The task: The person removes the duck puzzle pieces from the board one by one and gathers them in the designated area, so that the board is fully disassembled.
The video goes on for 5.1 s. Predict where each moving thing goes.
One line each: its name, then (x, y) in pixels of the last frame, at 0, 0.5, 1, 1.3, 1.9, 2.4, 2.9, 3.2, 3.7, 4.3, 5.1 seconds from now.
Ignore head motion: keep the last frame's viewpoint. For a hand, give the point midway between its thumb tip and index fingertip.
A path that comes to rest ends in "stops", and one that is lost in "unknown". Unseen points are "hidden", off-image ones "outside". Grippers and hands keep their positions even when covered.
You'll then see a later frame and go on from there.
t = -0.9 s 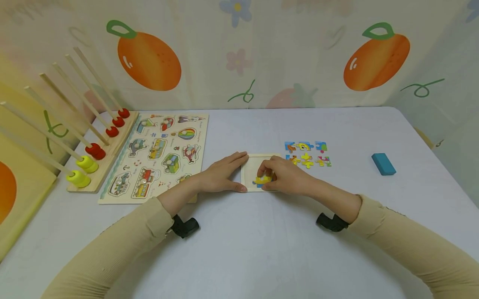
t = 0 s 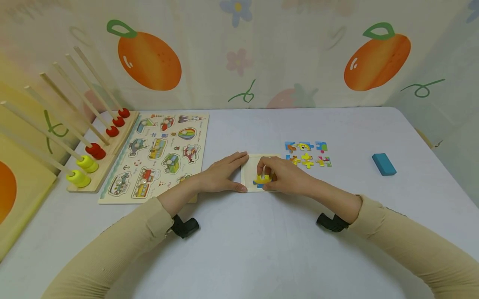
yellow and blue duck puzzle edge piece: (262, 180) (262, 181) (264, 176) (271, 174) (290, 171) (302, 168) (310, 172) stops
right hand: (257, 181) (257, 178) (262, 170) (269, 168) (287, 166) (300, 167) (307, 169) stops

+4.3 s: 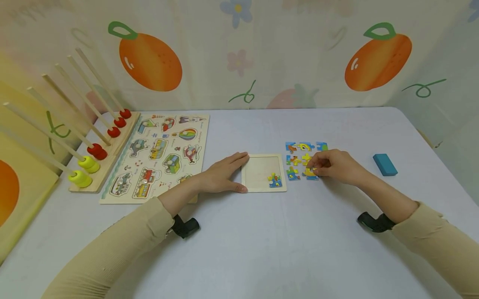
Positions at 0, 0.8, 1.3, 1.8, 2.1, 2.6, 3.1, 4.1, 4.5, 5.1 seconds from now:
right hand: (306, 170) (307, 169) (302, 167) (288, 168) (281, 171) (272, 174) (270, 179) stops

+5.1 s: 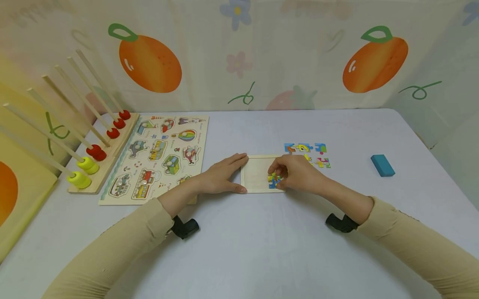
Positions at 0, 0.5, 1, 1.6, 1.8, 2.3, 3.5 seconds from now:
blue and yellow duck puzzle corner piece: (275, 180) (274, 181) (278, 178) (294, 169) (298, 168) (315, 165) (326, 175)
right hand: (270, 182) (269, 180) (273, 175) (289, 167) (293, 166) (306, 164) (319, 172)

